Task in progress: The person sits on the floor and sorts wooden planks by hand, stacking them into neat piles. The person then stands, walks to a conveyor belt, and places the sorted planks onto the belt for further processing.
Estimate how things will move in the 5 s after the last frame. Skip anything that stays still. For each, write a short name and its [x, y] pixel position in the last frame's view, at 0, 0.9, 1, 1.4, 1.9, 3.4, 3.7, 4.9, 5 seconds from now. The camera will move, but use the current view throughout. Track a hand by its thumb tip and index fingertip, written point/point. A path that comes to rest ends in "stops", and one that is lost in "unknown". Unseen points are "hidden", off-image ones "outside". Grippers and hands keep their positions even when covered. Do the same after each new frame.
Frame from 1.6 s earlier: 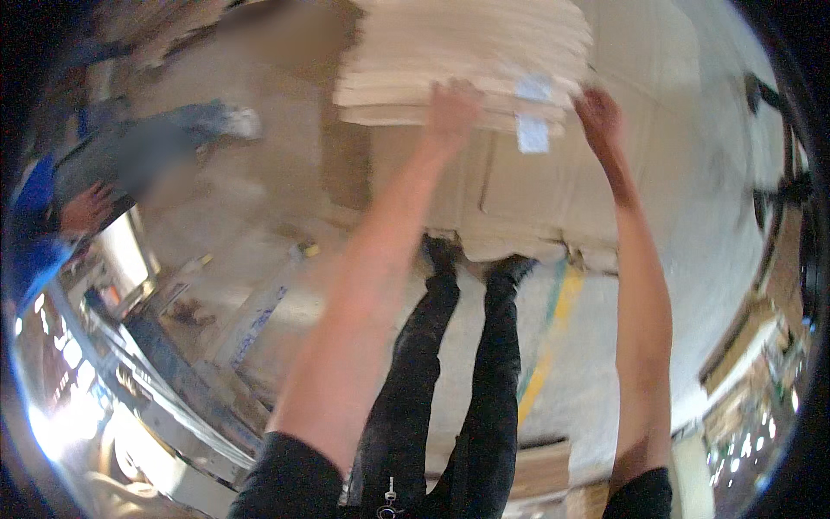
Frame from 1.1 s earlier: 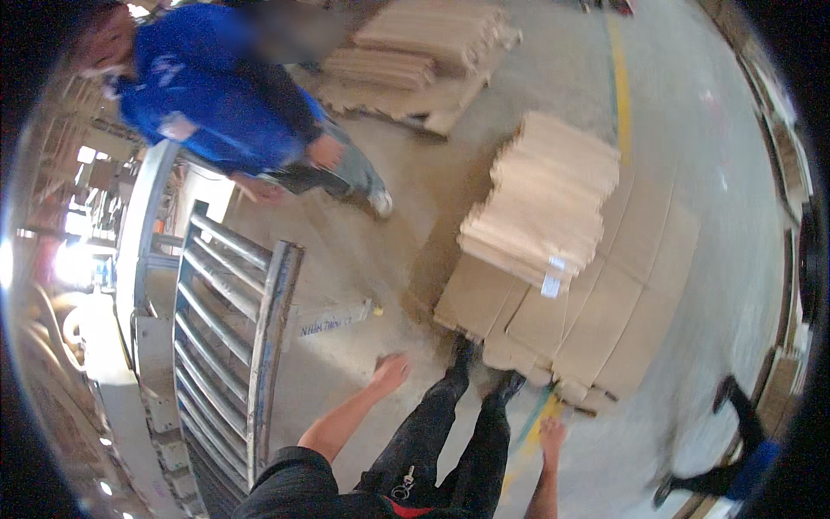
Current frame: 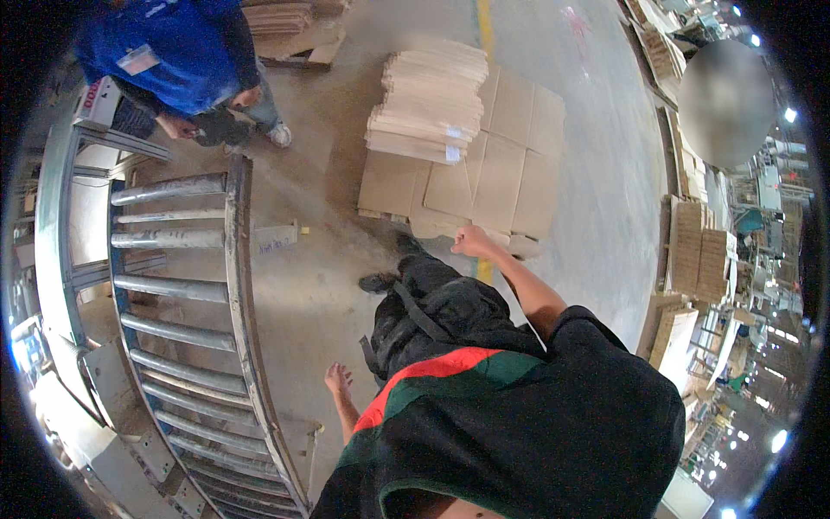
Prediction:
left hand: [337, 364]/[337, 362] [399, 374]/[402, 372] [426, 369]/[427, 367] [351, 368]/[353, 366] [373, 387]/[376, 383] [469, 504]/[470, 500] [483, 506]/[484, 501] [572, 498]/[572, 493] [573, 497]/[572, 492]
right hand: [454, 253]/[461, 247] [360, 166]/[366, 160] [317, 178]/[327, 170] [249, 241]/[273, 235] [251, 247]/[272, 244] [359, 488]/[354, 484] [393, 509]/[390, 502] [523, 512]/[520, 508] [526, 515]/[524, 511]

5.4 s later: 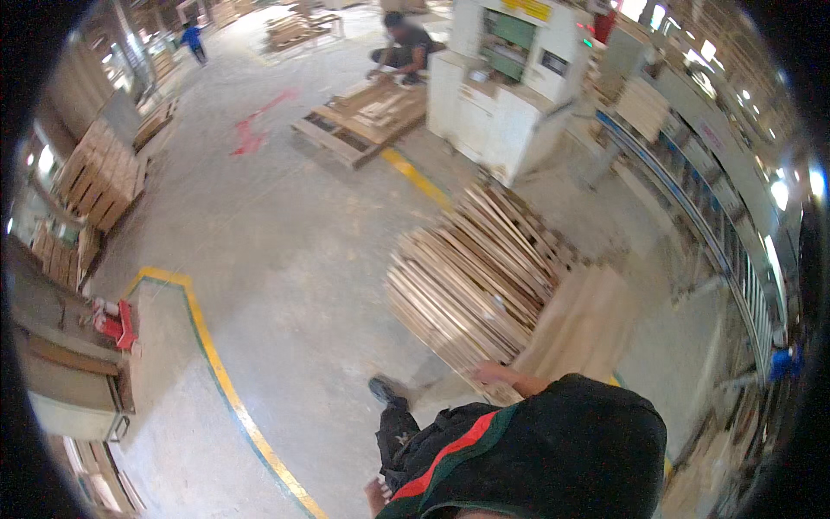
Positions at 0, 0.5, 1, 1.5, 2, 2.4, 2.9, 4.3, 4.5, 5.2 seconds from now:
left hand: [367, 474]/[374, 476] [249, 277]/[250, 276] [226, 244]/[232, 250] [226, 108]/[228, 112] [241, 103]/[241, 106] [276, 60]/[276, 63] [323, 38]/[323, 41] [464, 25]/[462, 27] [474, 25]/[473, 28] [564, 51]/[566, 54]
right hand: [467, 383]/[474, 382] [405, 342]/[410, 339] [296, 160]/[297, 163] [288, 136]/[288, 140] [291, 71]/[293, 74] [303, 71]/[303, 74] [345, 52]/[346, 55] [471, 28]/[471, 30] [480, 26]/[480, 29] [535, 33]/[535, 36]

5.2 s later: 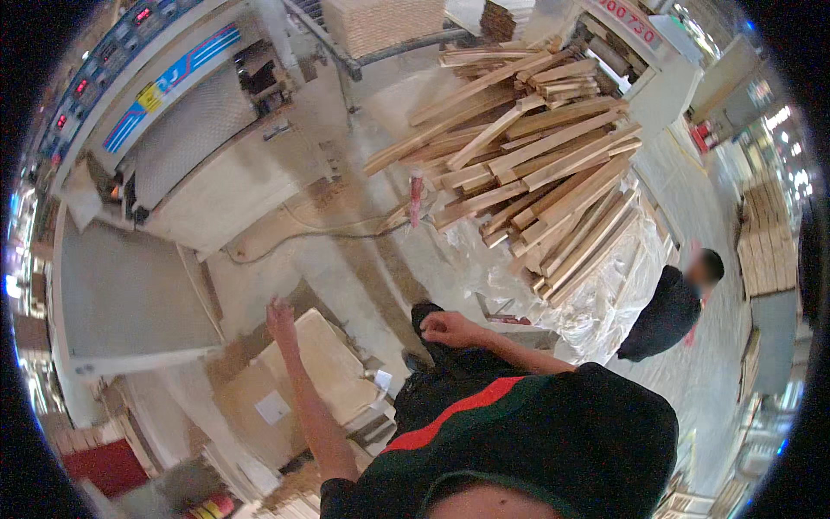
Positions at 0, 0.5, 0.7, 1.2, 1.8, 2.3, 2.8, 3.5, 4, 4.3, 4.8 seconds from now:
left hand: [287, 313]/[280, 305] [323, 222]/[328, 227] [342, 177]/[355, 190] [397, 159]/[409, 178] [328, 45]/[329, 49] [331, 41]/[324, 43] [329, 53]/[324, 54] [366, 38]/[381, 42] [389, 11]/[400, 17] [396, 13]/[403, 19] [396, 13]/[397, 19]
right hand: [424, 339]/[422, 330] [365, 192]/[369, 203] [370, 183]/[373, 198] [403, 179]/[410, 184] [367, 14]/[386, 7] [383, 6]/outside [388, 3]/outside [390, 16]/outside [403, 12]/[422, 2] [421, 15]/[424, 18] [412, 18]/[419, 20]

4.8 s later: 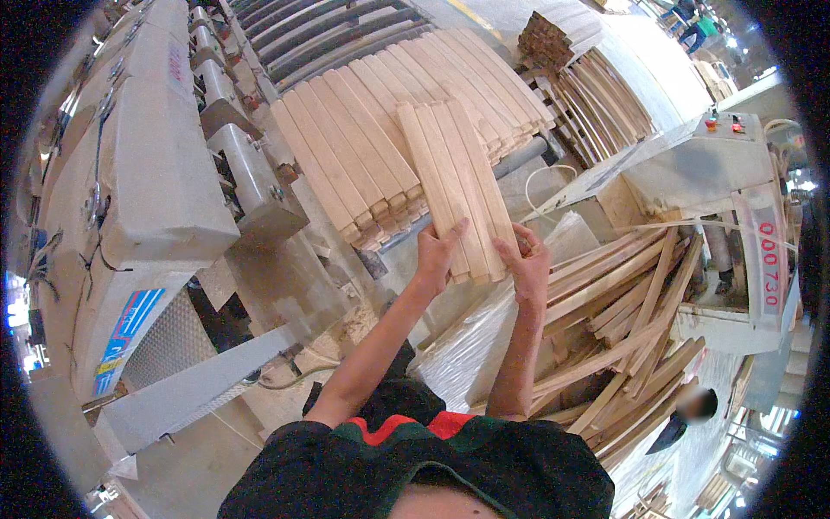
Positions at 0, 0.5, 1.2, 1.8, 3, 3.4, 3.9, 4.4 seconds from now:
bundle of light wooden slats: [455, 189] [459, 197] [459, 189] [464, 180] [217, 386] [201, 372] [200, 368] [203, 359]
left hand: [465, 222]/[463, 219] [470, 231]/[467, 226] [449, 212]/[469, 211] [432, 200]/[480, 200] [217, 411]/[231, 391] [220, 419]/[225, 397] [216, 412]/[220, 396] [217, 409]/[220, 394]
right hand: [499, 241]/[507, 227] [501, 242]/[508, 231] [476, 252]/[510, 210] [450, 267]/[504, 215] [239, 438]/[239, 406] [220, 419]/[223, 390] [222, 405]/[219, 382] [234, 394]/[230, 374]

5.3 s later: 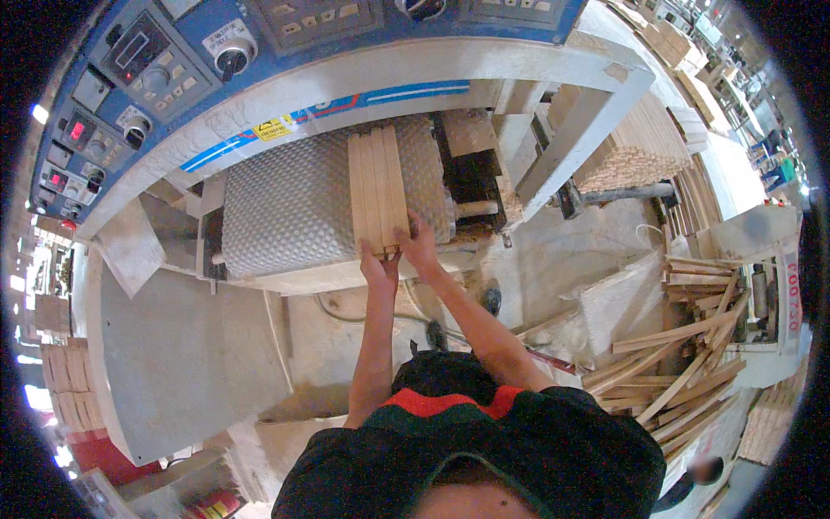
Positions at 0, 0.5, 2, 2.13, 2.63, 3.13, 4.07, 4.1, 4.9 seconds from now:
bundle of light wooden slats: [377, 189] [376, 180] [373, 177] [362, 172] [362, 172] [362, 172] hidden hidden hidden
left hand: [363, 241]/[370, 233] [365, 231]/[373, 224] [371, 243]/[380, 238] [383, 260]/[391, 257] [477, 268]/[474, 271] [509, 257]/[505, 258] [525, 239]/[526, 241] [533, 214]/[531, 215] [589, 105]/[578, 107]
right hand: [398, 230]/[407, 210] [397, 221]/[407, 202] [408, 229]/[421, 212] [434, 250]/[439, 240] [597, 188]/[625, 177] [624, 158]/[635, 128] [616, 144]/[631, 121] [614, 142]/[629, 120] [618, 143]/[635, 125]

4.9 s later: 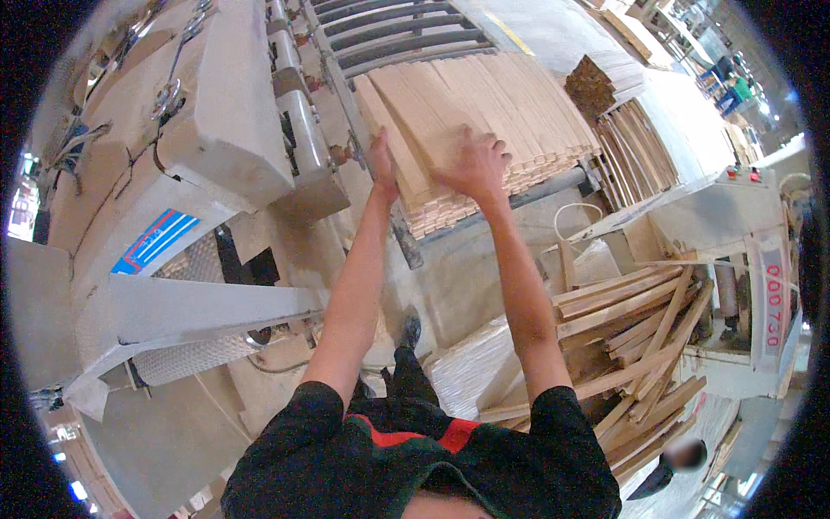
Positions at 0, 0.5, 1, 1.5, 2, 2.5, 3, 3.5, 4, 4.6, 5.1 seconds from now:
bundle of light wooden slats: [429, 121] [439, 114] [443, 116] [458, 150] [462, 147] [500, 178] [456, 335] [330, 459] [193, 383] [184, 337] [184, 312]
single light wooden slat: [390, 136] [390, 137] [391, 138] [383, 140] [378, 146] [373, 150] [369, 177] [370, 252] [331, 400] [320, 398] [320, 394]
left hand: [385, 126]/[387, 125] [398, 128]/[389, 129] [401, 130]/[393, 130] [394, 133]/[385, 134] [386, 135]/[380, 134] [383, 143]/[378, 139] [385, 168]/[376, 160] [401, 238]/[382, 219] [349, 395]/[341, 371] stops
right hand: [438, 169]/[470, 125] [449, 164]/[485, 124] [445, 166]/[482, 125] [452, 206]/[498, 163] [449, 195]/[496, 156] [511, 247]/[501, 220] [523, 426]/[493, 385] outside/[391, 458] [239, 423]/[243, 373] [196, 360]/[209, 329] [193, 337]/[209, 309]

